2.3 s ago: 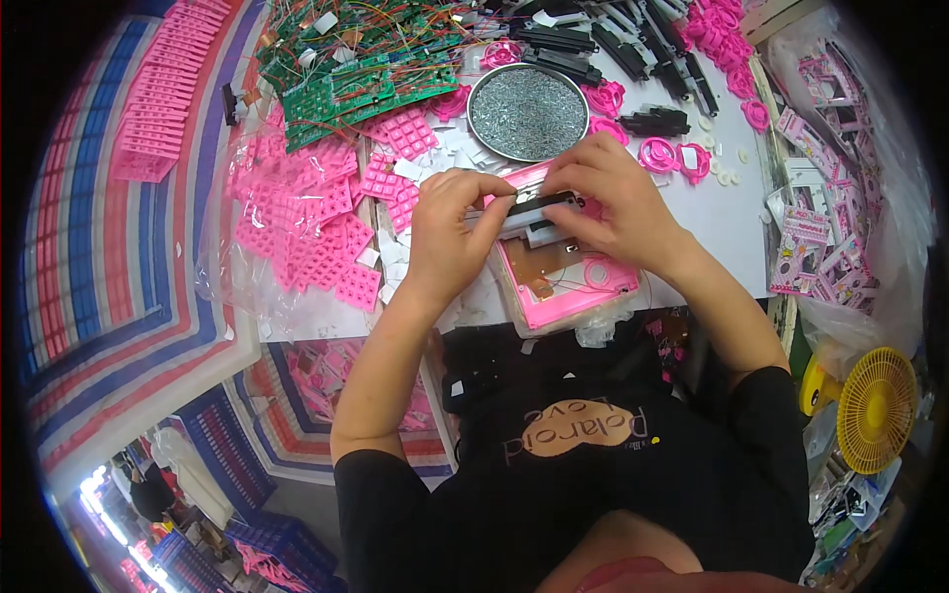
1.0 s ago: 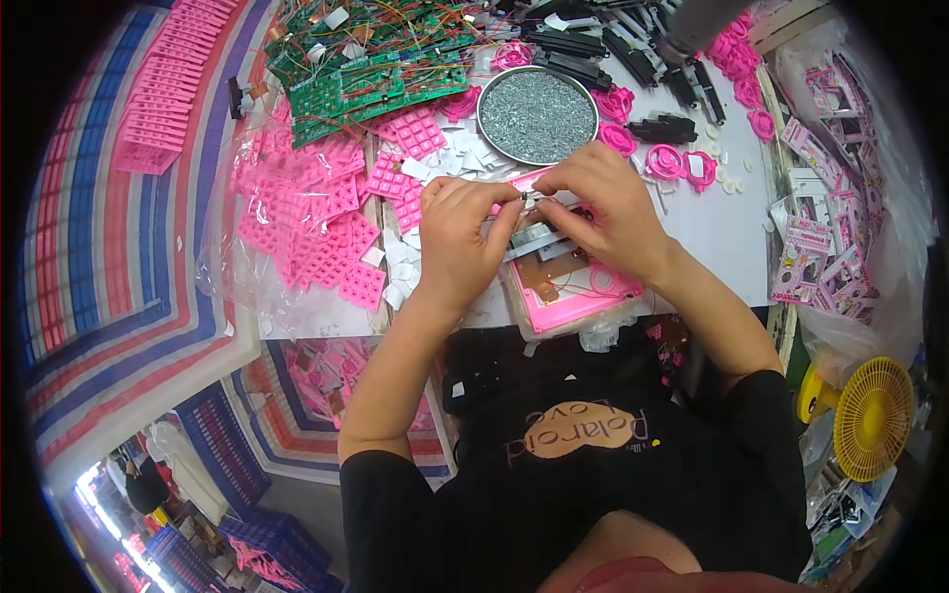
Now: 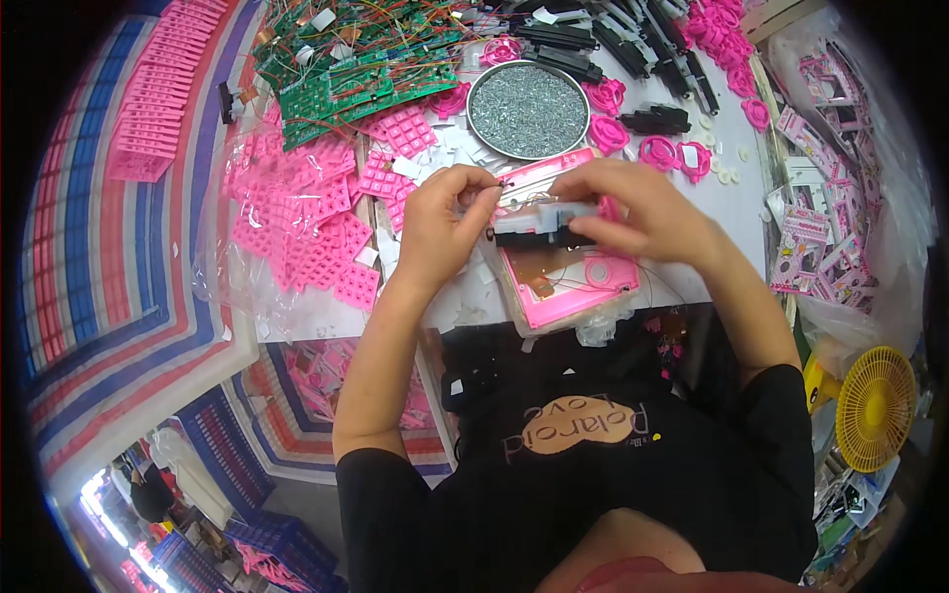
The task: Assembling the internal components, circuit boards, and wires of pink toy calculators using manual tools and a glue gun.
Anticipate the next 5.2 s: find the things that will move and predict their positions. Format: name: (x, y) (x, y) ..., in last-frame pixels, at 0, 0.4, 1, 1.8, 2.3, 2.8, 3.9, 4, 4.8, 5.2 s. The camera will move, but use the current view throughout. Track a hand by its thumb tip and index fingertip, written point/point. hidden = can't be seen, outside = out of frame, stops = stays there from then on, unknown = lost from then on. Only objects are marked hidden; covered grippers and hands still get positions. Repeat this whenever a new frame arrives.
black and grey roller mechanism: (541, 227) (534, 206) (546, 242) (528, 260) (550, 233) (550, 233) (548, 237) (549, 236) (541, 247) (544, 251)
grey electric screwdriver: (769, 29) (769, 29) (769, 29) (769, 29) (769, 29) (598, 28) (769, 234) (768, 226) (728, 260) (716, 294)
left hand: (494, 197)/(491, 190) (496, 198)/(490, 191) (516, 232)/(519, 221) (525, 230)/(511, 225) (517, 172)/(506, 167) (527, 100)/(517, 99) (547, 265)/(526, 225) (543, 266)/(520, 223) (551, 271)/(527, 230) (551, 273)/(531, 235)
right hand: (574, 231)/(559, 191) (566, 226)/(546, 182) (571, 254)/(544, 214) (567, 270)/(566, 237) (634, 202)/(636, 158) outside (628, 248)/(623, 173) (623, 237)/(617, 166) (544, 268)/(553, 219) (537, 275)/(532, 226)

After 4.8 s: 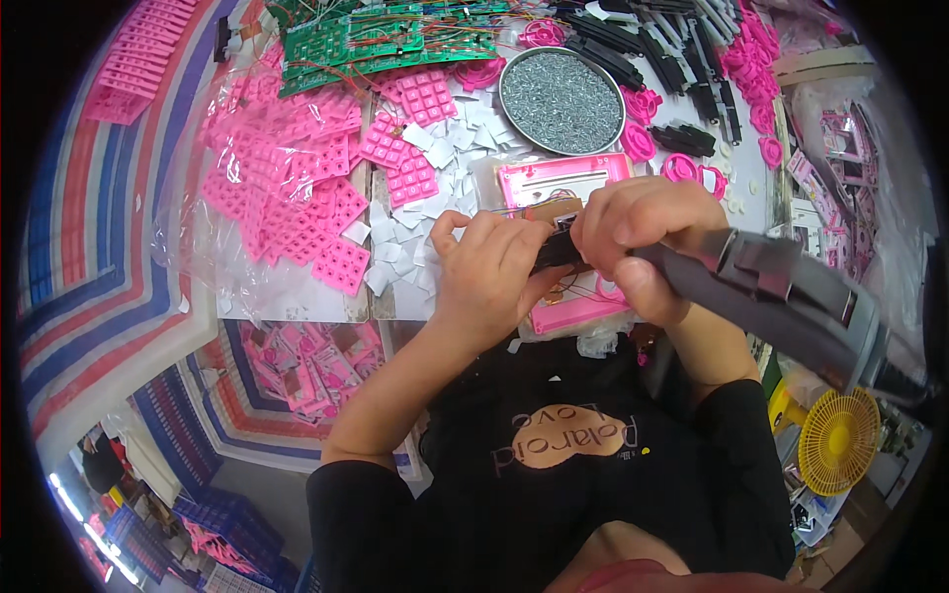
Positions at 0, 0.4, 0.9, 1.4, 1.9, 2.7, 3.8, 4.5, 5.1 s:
black and grey roller mechanism: (558, 249) (558, 254) (583, 242) (585, 216) (576, 176) (608, 177) (608, 177) (608, 177) hidden
grey electric screwdriver: (764, 301) (743, 330) (730, 26) (730, 26) (730, 26) (730, 26) (862, 274) (848, 225) (698, 100)
left hand: (561, 275)/(547, 229) (561, 277)/(550, 234) (552, 274)/(548, 226) (551, 272)/(514, 204) (548, 247)/(536, 189) (542, 115)/(531, 108) (605, 251)/(607, 244) (601, 216)/(597, 198) (581, 203)/(576, 165)
right hand: (603, 285)/(621, 232) (589, 290)/(600, 236) (602, 259)/(589, 207) (607, 240)/(602, 202) (590, 172)/(591, 139) (766, 29)/(745, 1) (750, 288)/(748, 176) (732, 214)/(735, 143) (579, 148)/(590, 92)

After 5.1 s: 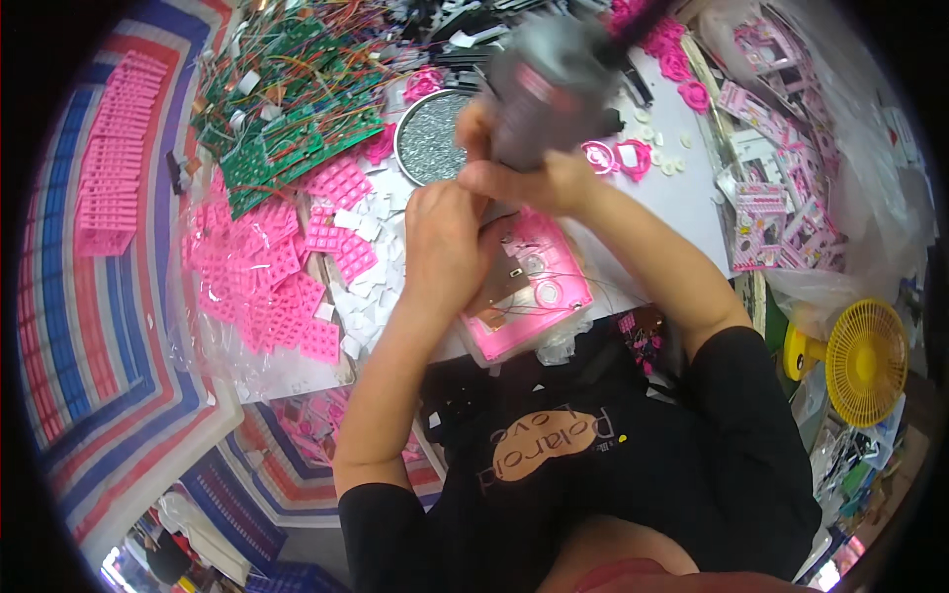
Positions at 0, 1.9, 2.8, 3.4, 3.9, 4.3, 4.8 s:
grey electric screwdriver: (541, 96) (559, 36) stops
pink toy panel with keypad holes: (104, 240) (72, 278) (91, 268) (574, 299) (494, 221) (489, 243) (514, 243)
printed cartoon face card: hidden hidden (754, 115) (758, 89) (440, 274) (461, 264) (462, 278)
pink round knob: (599, 156) (540, 262) (502, 270) hidden hidden hidden (449, 260)
left hand: (502, 227)/(485, 195) (138, 220)/(130, 227) (93, 325)/(84, 309) (444, 292)/(479, 271) (424, 284)/(383, 249) (483, 306)/(367, 240) (480, 315)/(392, 244)
right hand: (457, 189)/(452, 135) (551, 265)/(532, 232) (769, 137)/(768, 126) (778, 129)/(778, 119) (546, 252)/(518, 212) (548, 261)/(510, 221) (535, 293)/(505, 243)

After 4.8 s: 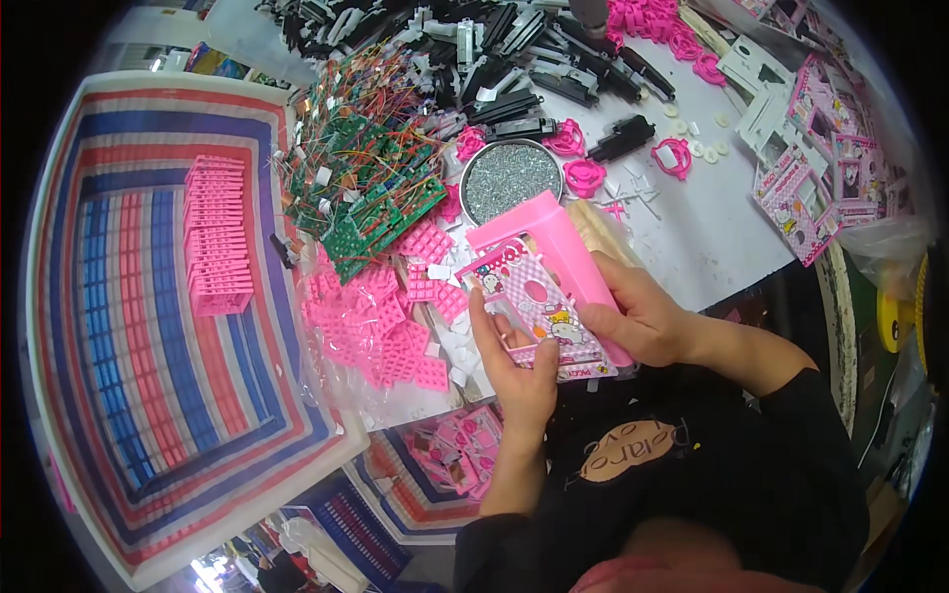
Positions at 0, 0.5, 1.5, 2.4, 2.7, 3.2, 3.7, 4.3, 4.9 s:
pink toy panel with keypad holes: (546, 279) (546, 292) (506, 271) (567, 286) (579, 292) (572, 273) (568, 287) stops
printed cartoon face card: (534, 308) (546, 314) (506, 292) hidden hidden hidden hidden hidden hidden
pink round knob: (537, 291) (546, 301) hidden hidden (608, 292) (598, 281) stops
left hand: (554, 338)/(471, 290) (561, 339)/(476, 296) (444, 325)/(477, 307) (510, 322)/(503, 300) (547, 370)/(567, 339) (581, 329)/(579, 297) (572, 327)/(574, 299) (573, 340)/(576, 305) (572, 316)/(574, 301)
right hand: (580, 315)/(555, 275) (578, 358)/(535, 280) (597, 341)/(560, 277) (611, 233)/(582, 215) (621, 286)/(593, 246) (607, 281)/(580, 233) (607, 287)/(577, 237) (666, 159)/(657, 143) (665, 112)/(662, 103)

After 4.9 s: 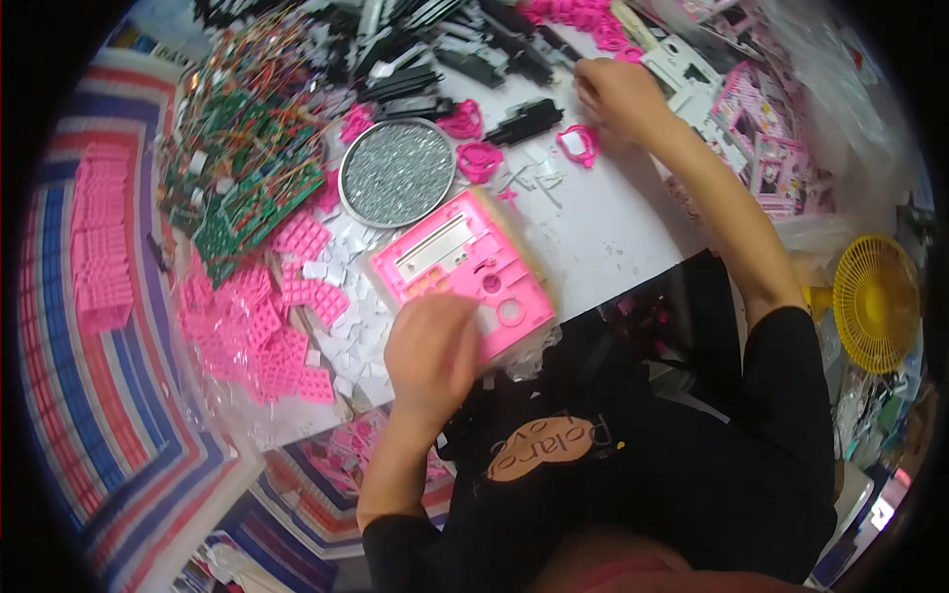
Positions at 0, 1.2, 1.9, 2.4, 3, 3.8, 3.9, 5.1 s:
grey electric screwdriver: hidden hidden hidden (341, 115) (654, 222) (558, 210) (558, 181) hidden
pink rubber keypad: (328, 302) (328, 302) (328, 302) (328, 302) (328, 302) (328, 302) (328, 302) (448, 293)
left hand: (466, 315)/(467, 298) (483, 328)/(472, 293) (404, 164)/(391, 167) (397, 166)/(383, 173) (492, 299)/(489, 292) (480, 305)/(467, 282) (470, 305)/(456, 281) (463, 346)/(449, 320)
right hand: (578, 99)/(575, 90) (496, 271)/(495, 257) (541, 94)/(538, 62) (251, 102)/(238, 39) (508, 302)/(510, 234) (480, 295)/(478, 257) (483, 286)/(475, 246) (434, 287)/(425, 265)

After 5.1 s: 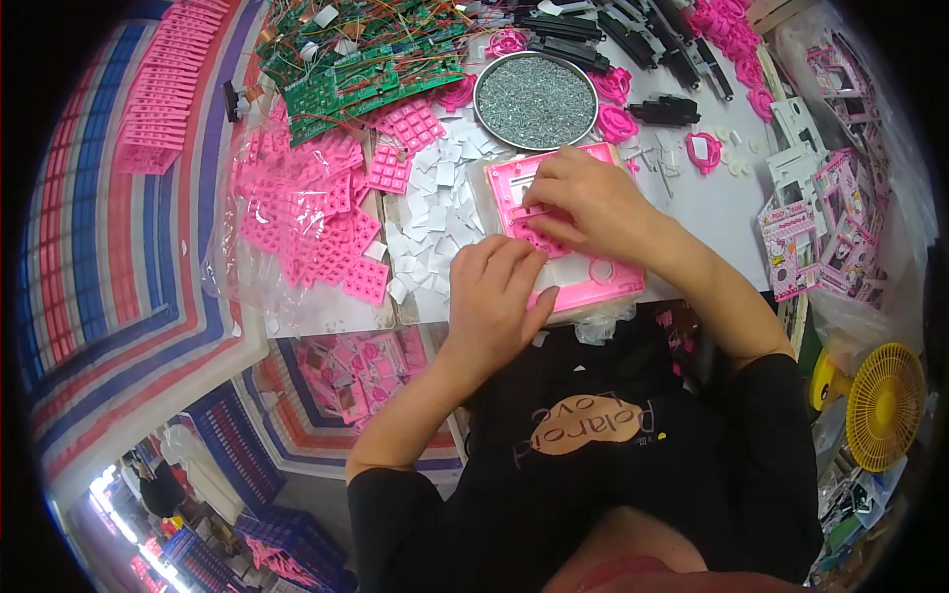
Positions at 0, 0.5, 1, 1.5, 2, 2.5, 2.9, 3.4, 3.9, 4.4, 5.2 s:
brown-backed circuit board with wires: hidden hidden (383, 82) (388, 110) (467, 234) (452, 226) (445, 223) (497, 270) (557, 331) (570, 253) (540, 225)
left hand: (541, 290)/(542, 258) (320, 105)/(310, 109) (330, 78)/(304, 89) (404, 133)/(378, 108) (478, 256)/(487, 228) (453, 260)/(482, 212) (447, 248)/(459, 215) (512, 294)/(514, 260) (570, 344)/(575, 328) (551, 347)/(564, 310) (549, 314)/(537, 263)
right hand: (536, 222)/(535, 197) (562, 331)/(529, 240) (561, 326)/(527, 239) (510, 210)/(473, 150) (530, 187)/(509, 189) (527, 208)/(501, 238) (508, 258)/(510, 237) (749, 244)/(755, 220) (706, 329)/(699, 229) (569, 245)/(543, 217) (555, 189)/(538, 136)

